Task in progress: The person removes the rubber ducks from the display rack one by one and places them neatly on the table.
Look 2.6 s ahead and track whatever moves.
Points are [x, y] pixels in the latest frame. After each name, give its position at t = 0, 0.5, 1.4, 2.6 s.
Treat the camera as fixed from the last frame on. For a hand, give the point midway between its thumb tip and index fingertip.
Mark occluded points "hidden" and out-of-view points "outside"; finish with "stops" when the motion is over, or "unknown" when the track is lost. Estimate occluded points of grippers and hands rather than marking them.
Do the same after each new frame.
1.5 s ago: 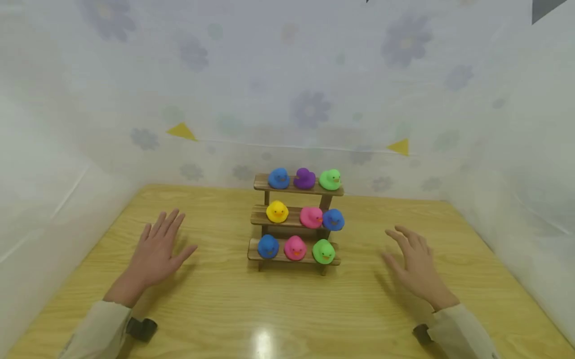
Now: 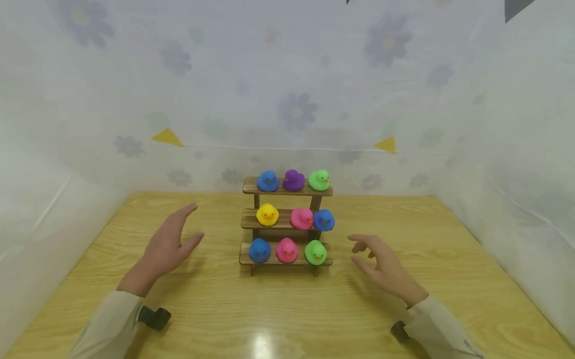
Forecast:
left hand: [203, 220] [208, 217] [235, 189] [258, 184]
right hand: [354, 248] [347, 253] [332, 253] [321, 253]

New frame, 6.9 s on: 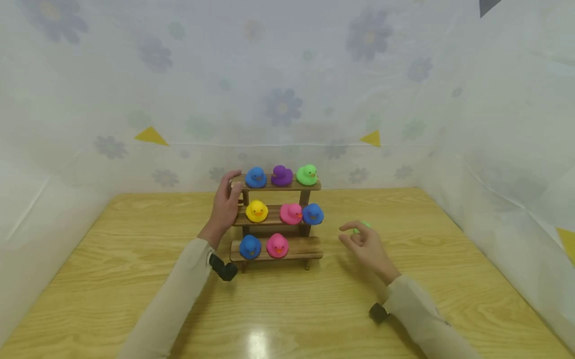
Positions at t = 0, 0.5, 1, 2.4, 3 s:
pink rubber duck: [278, 246] [278, 246] [278, 246] [279, 245] [289, 249]
right hand: [343, 235] [322, 246] [302, 247] [284, 246] [294, 249]

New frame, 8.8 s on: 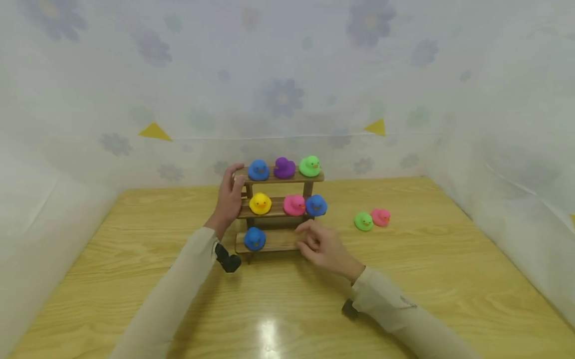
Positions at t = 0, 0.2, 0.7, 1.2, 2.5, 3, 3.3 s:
blue rubber duck: [254, 239] [254, 239] [254, 239] [254, 239] [274, 236] [292, 236] [299, 236]
right hand: [299, 240] [289, 240] [266, 239] [255, 239] [275, 238] [294, 237] [303, 237]

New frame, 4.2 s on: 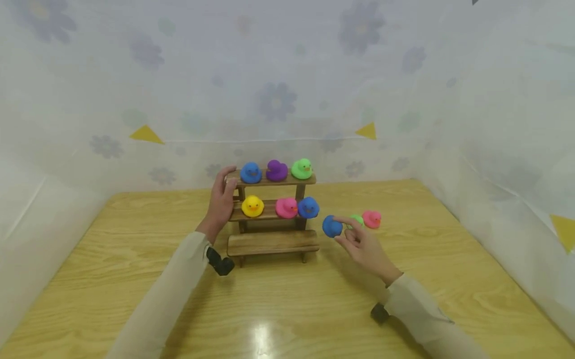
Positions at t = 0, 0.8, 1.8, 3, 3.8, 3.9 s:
blue rubber duck: [332, 226] [375, 207] [389, 221] hidden [389, 222] [389, 222]
right hand: [336, 230] [380, 207] [393, 218] [374, 208] [332, 201] [327, 201]

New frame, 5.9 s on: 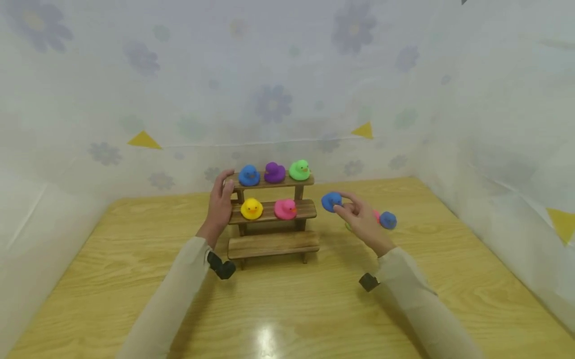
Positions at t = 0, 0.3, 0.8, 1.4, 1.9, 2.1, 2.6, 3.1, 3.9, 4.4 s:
blue rubber duck: [332, 201] [352, 197] [374, 193] [384, 196] [369, 216] [362, 229] [358, 238] stops
right hand: [337, 200] [356, 196] [378, 192] [389, 194] [373, 214] [368, 225] [362, 236] [362, 237] [356, 230] [341, 217]

